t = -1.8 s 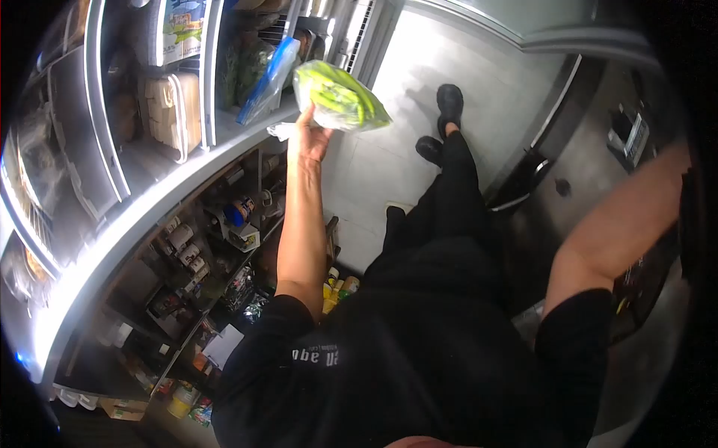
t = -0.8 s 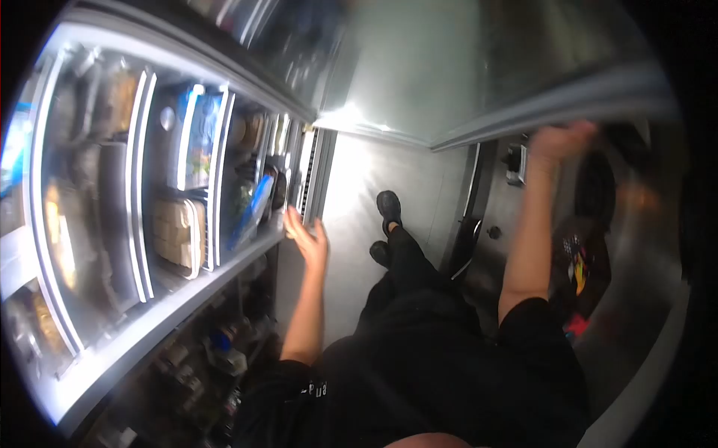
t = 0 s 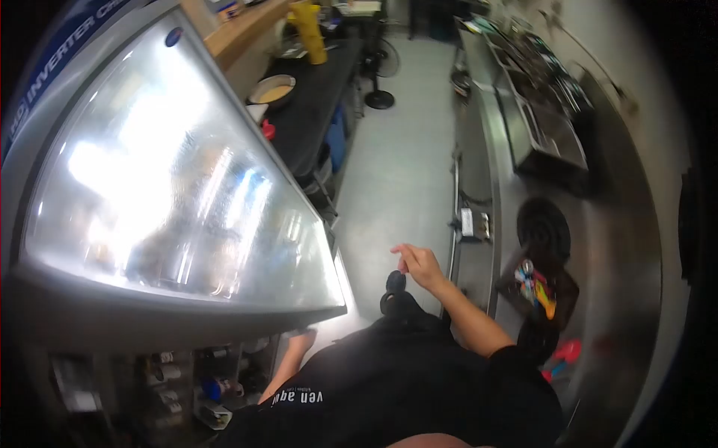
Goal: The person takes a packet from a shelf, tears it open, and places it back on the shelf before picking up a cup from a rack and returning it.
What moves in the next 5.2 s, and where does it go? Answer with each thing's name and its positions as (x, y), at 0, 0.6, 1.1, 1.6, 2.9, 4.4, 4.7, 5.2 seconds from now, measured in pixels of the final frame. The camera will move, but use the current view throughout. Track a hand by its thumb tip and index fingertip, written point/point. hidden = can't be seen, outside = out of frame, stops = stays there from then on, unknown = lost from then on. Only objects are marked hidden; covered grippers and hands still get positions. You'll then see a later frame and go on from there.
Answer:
left hand: (313, 328)/(308, 315) (320, 229)/(308, 223) (332, 113)/(323, 106) (387, 37)/(383, 29) (398, 31)/(396, 32) (435, 17)/(437, 19) stops
right hand: (399, 246)/(392, 251) (423, 109)/(419, 113) (400, 88)/(404, 92) (434, 52)/(434, 57) (435, 5)/(437, 7) (360, 0)/(358, 1) outside outside

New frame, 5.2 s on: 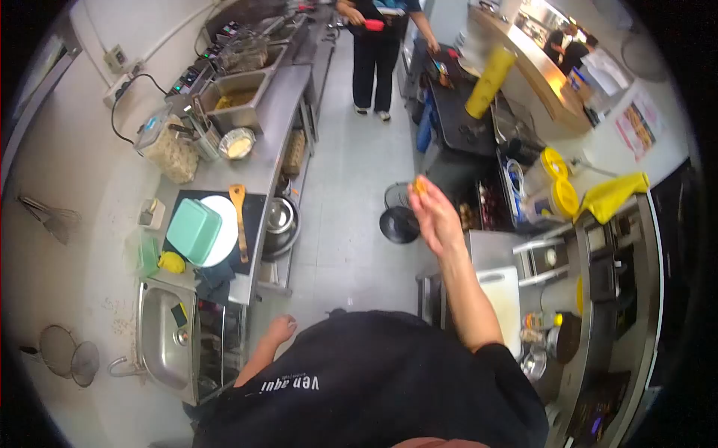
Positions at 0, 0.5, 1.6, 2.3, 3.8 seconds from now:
small orange food piece: (420, 186) (421, 127) hidden hidden hidden
left hand: (296, 324)/(292, 321) (342, 183)/(342, 183) (324, 56)/(318, 61) (315, 80)/(313, 81) outside
right hand: (422, 192)/(419, 175) (428, 134)/(428, 132) (353, 20)/(359, 24) (344, 23)/(347, 25) (382, 21)/(386, 22)

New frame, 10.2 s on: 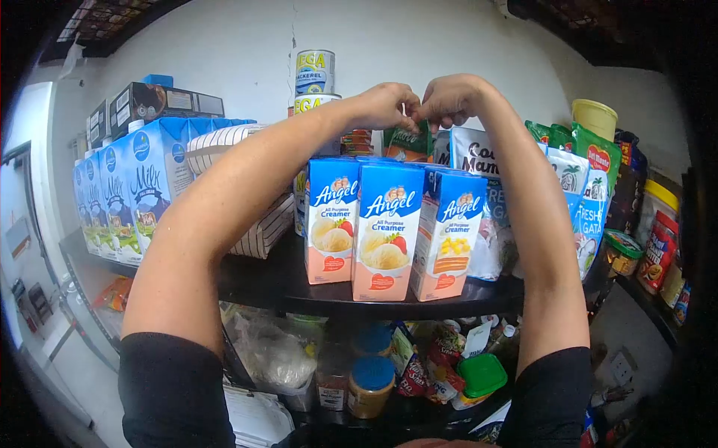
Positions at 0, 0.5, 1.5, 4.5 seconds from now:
left hand: (412, 128)/(412, 117) (419, 128)/(419, 118) (427, 136)/(427, 118) unknown
right hand: (412, 121)/(429, 124) (426, 124)/(436, 123) (428, 123)/(438, 126) unknown

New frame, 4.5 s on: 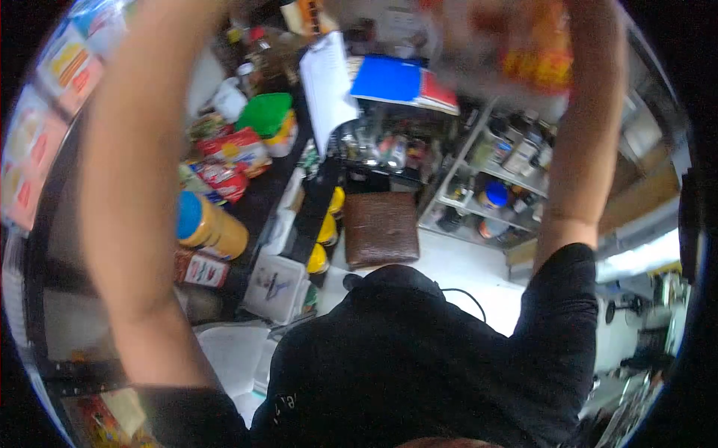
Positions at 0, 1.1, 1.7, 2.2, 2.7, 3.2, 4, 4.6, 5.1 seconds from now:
green and orange Knorr packet: (510, 45) (396, 222) (396, 231) (396, 236) (392, 234) (395, 233) (390, 232) stops

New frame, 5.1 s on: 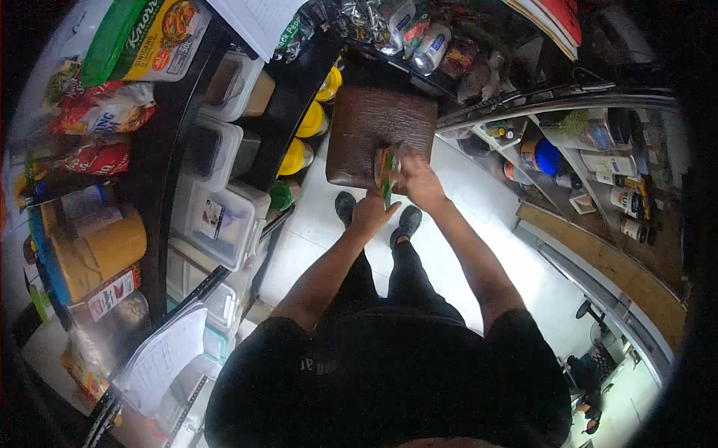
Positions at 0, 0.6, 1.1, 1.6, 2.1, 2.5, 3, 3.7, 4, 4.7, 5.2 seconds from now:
green and orange Knorr packet: (388, 171) (389, 175) (385, 209) (500, 339) outside hidden hidden hidden hidden hidden hidden
left hand: (400, 201)/(382, 186) (385, 190)/(378, 191) (365, 240)/(365, 228) (508, 427)/(500, 447) unknown
right hand: (400, 180)/(391, 171) (397, 181)/(385, 176) (422, 228)/(416, 219) (574, 363)/(586, 354) unknown

